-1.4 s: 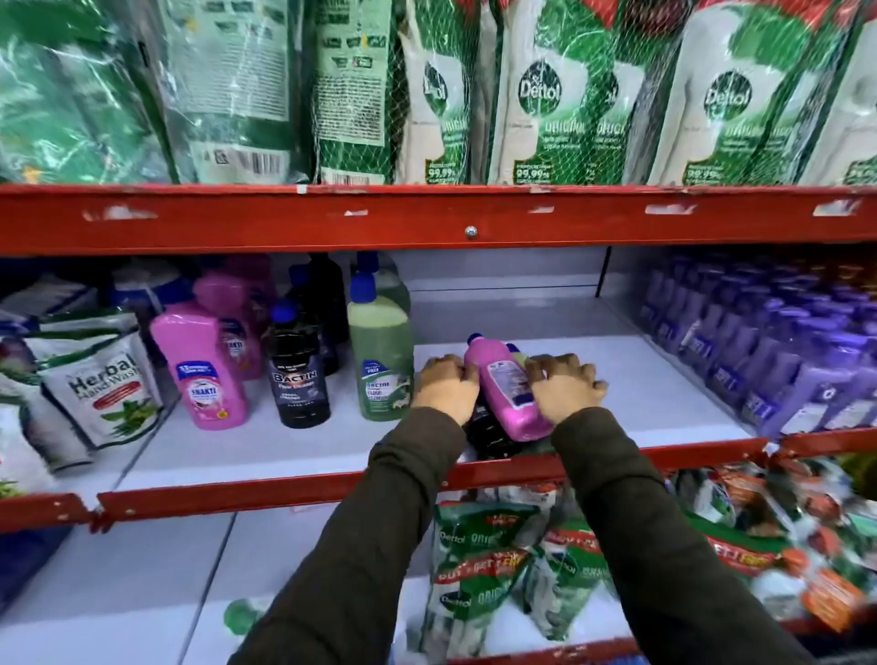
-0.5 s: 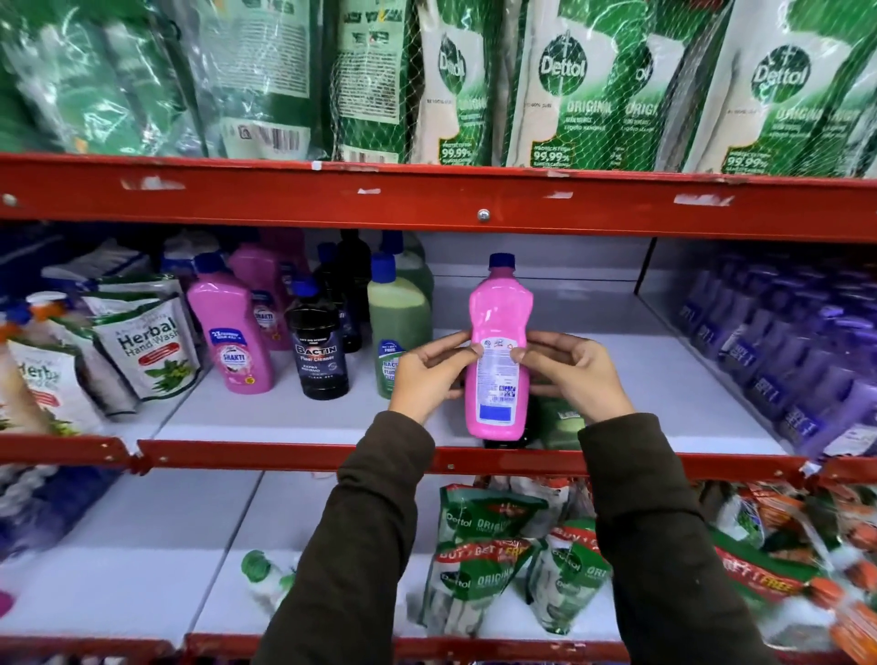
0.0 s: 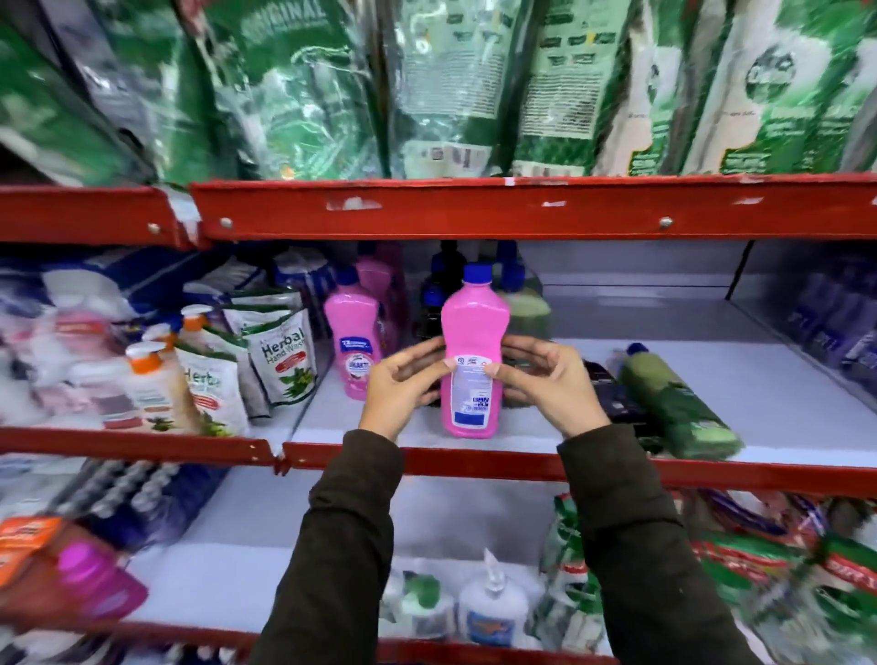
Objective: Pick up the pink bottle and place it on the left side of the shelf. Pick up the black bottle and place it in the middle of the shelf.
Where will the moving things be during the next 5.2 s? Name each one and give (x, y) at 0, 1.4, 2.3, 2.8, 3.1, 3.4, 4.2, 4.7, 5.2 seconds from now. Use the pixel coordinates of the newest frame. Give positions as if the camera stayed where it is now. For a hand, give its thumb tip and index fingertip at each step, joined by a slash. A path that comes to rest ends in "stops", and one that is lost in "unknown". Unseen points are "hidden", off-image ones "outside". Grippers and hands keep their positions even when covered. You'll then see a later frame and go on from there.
pink bottle with blue cap: (473, 357) (333, 367) (340, 363) stops
black bottle with blue cap: (617, 402) (617, 402) (617, 402) (606, 406) (604, 404) (623, 388) (450, 379) (435, 378) (429, 382)
left hand: (452, 361)/(445, 338) (315, 385)/(318, 355) (393, 373)/(400, 344) (590, 391)/(571, 399) (593, 386)/(580, 400) (610, 380)/(594, 365) (429, 386)/(419, 352) (406, 374)/(417, 362) (431, 386)/(421, 357)
right hand: (489, 369)/(495, 341) (329, 403)/(352, 372) (502, 384)/(500, 369) (632, 405)/(633, 398) (622, 396)/(624, 392) (636, 379)/(634, 367) (454, 388)/(470, 352) (448, 387)/(465, 373) (427, 413)/(445, 375)

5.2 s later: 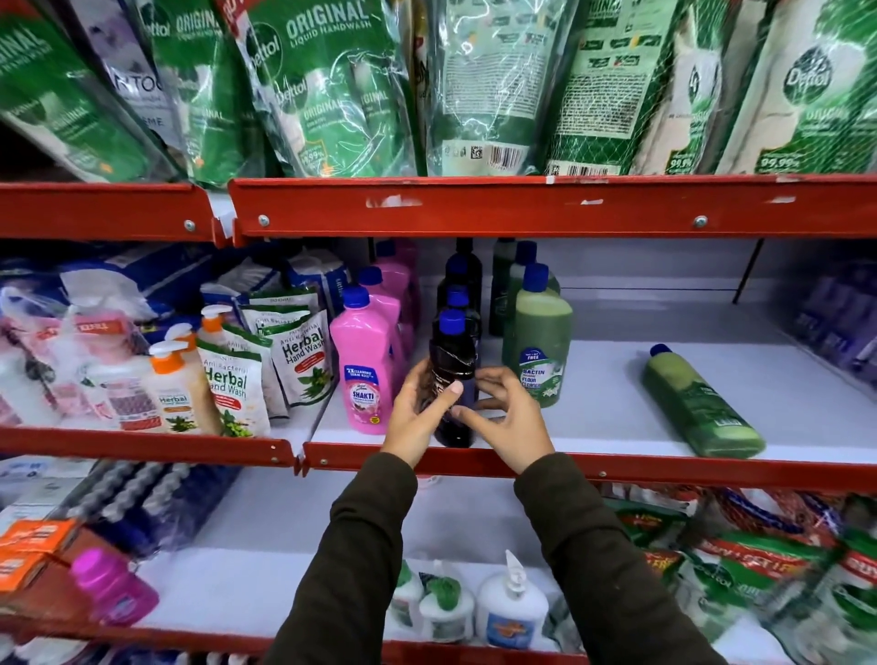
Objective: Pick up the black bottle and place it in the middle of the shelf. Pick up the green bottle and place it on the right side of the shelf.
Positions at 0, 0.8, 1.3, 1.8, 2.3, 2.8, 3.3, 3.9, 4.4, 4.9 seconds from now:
green bottle with blue cap: (700, 403) (700, 403) (699, 404) (687, 371) (560, 367) (559, 368) (555, 368) (549, 370) (550, 370) (559, 380)
left hand: (457, 385)/(445, 357) (466, 393)/(456, 365) (671, 393)/(649, 385) (668, 383)/(654, 360) (534, 396)/(521, 357) (532, 391)/(538, 376) (553, 396)/(530, 361) (523, 382)/(525, 360) (490, 367)/(516, 353) (522, 389)/(529, 364)
right hand: (453, 412)/(470, 374) (560, 389)/(564, 361) (729, 390)/(729, 377) (710, 384)/(728, 353) (571, 393)/(579, 353) (584, 394)/(581, 369) (561, 420)/(576, 386) (568, 406)/(566, 373) (589, 391)/(581, 357) (595, 412)/(591, 365)

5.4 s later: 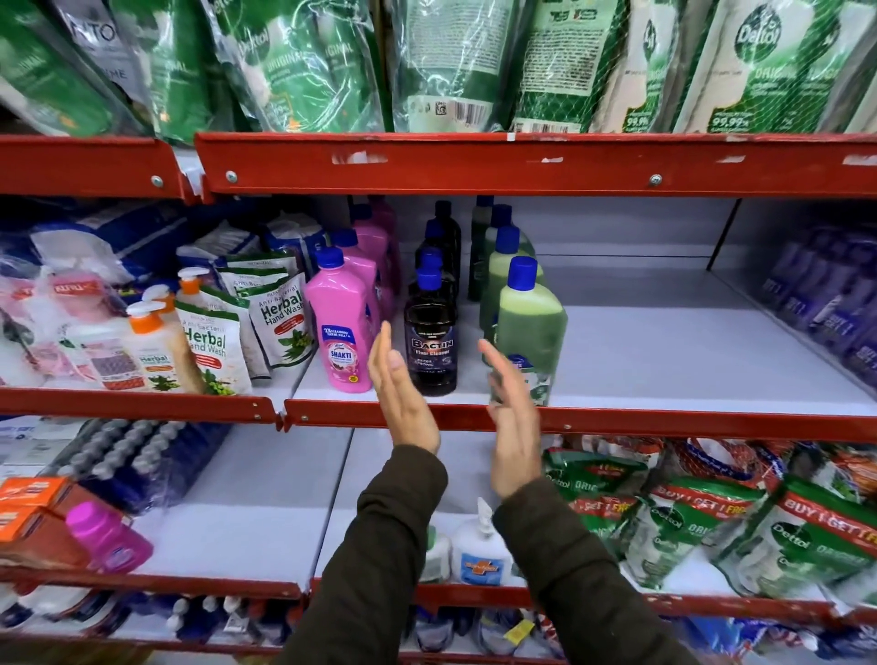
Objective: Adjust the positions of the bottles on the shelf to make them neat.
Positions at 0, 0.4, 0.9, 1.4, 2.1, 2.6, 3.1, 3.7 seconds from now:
left hand: (387, 351)/(387, 322) (372, 336)/(406, 323) (366, 346)/(400, 330) (285, 321)/(312, 309) (275, 345)/(307, 327) (364, 343)/(381, 316) (412, 372)/(406, 355) (513, 362)/(498, 339)
right hand: (489, 409)/(479, 350) (455, 355)/(457, 328) (458, 374)/(464, 335) (356, 355)/(367, 328) (349, 372)/(353, 340) (436, 400)/(447, 372) (450, 378)/(466, 346) (550, 370)/(558, 340)

